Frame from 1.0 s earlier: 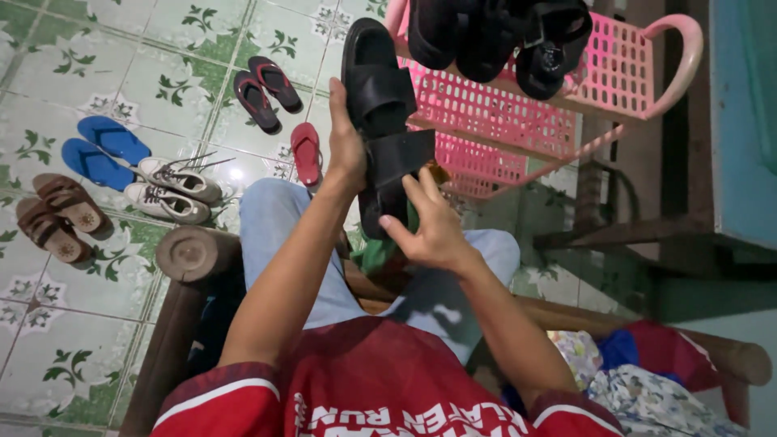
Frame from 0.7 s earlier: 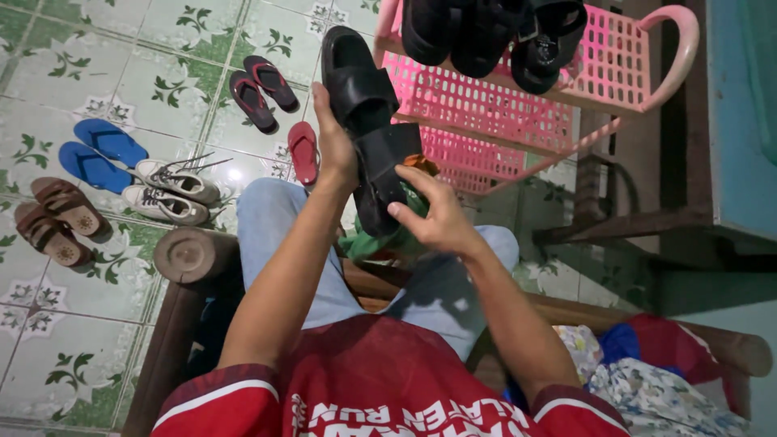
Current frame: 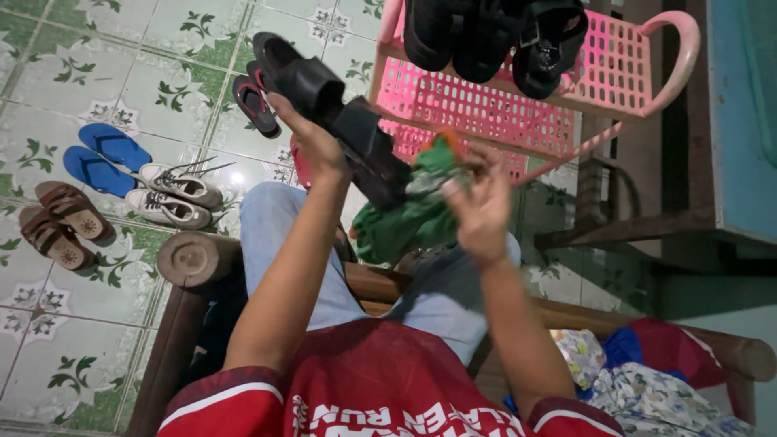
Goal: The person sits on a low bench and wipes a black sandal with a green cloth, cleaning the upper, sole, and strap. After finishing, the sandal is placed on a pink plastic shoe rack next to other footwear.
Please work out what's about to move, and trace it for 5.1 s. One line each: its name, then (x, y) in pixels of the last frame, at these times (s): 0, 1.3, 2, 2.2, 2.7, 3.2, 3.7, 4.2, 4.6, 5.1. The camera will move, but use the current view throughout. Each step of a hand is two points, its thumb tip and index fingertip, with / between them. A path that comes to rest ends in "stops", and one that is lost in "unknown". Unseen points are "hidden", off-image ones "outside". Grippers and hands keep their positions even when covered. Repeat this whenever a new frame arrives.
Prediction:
black strapped sandal: (331, 121) (333, 120) (368, 135) (369, 142) (365, 132) (372, 107) (387, 107) (383, 115) (363, 106) (337, 91)
green cloth with orange trim: (410, 212) (397, 218) (405, 218) (405, 226) (400, 224) (406, 216) (402, 205) (424, 220) (408, 213) (407, 207)
left hand: (271, 101)/(277, 83) (286, 130)/(312, 95) (294, 130)/(334, 91) (299, 135)/(338, 100) (293, 126)/(327, 90) (305, 96)/(349, 62) (389, 116)/(401, 121) (376, 144)/(390, 136) (390, 143)/(377, 120) (381, 129)/(344, 115)
right hand: (448, 184)/(461, 153) (385, 181)/(418, 159) (453, 189)/(446, 164) (461, 175)/(443, 157) (435, 182)/(427, 171) (408, 191)/(442, 154) (406, 211)/(397, 190) (474, 131)/(478, 118) (439, 146)/(433, 126) (425, 148)/(424, 147)

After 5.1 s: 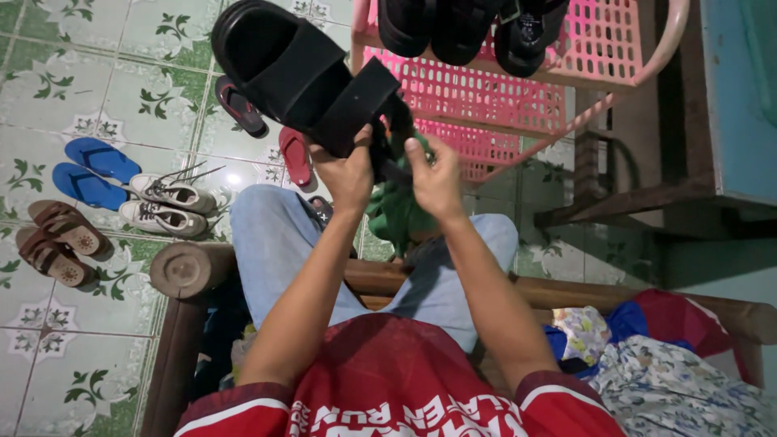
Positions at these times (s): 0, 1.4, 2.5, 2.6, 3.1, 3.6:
black strapped sandal: (318, 91) (335, 97) (330, 111) (336, 111) (403, 102) (591, 72)
green cloth with orange trim: (398, 204) (389, 200) (400, 225) (399, 224) (409, 228) (481, 206)
left hand: (366, 127)/(328, 115) (367, 140)/(348, 122) (340, 136)/(341, 123) (343, 134)/(341, 114) (404, 131)/(393, 99) (541, 83)/(527, 70)
right hand: (412, 143)/(411, 142) (382, 166)/(385, 154) (428, 162)/(427, 156) (436, 158)/(435, 154) (480, 153)/(470, 141) (579, 142)/(574, 131)

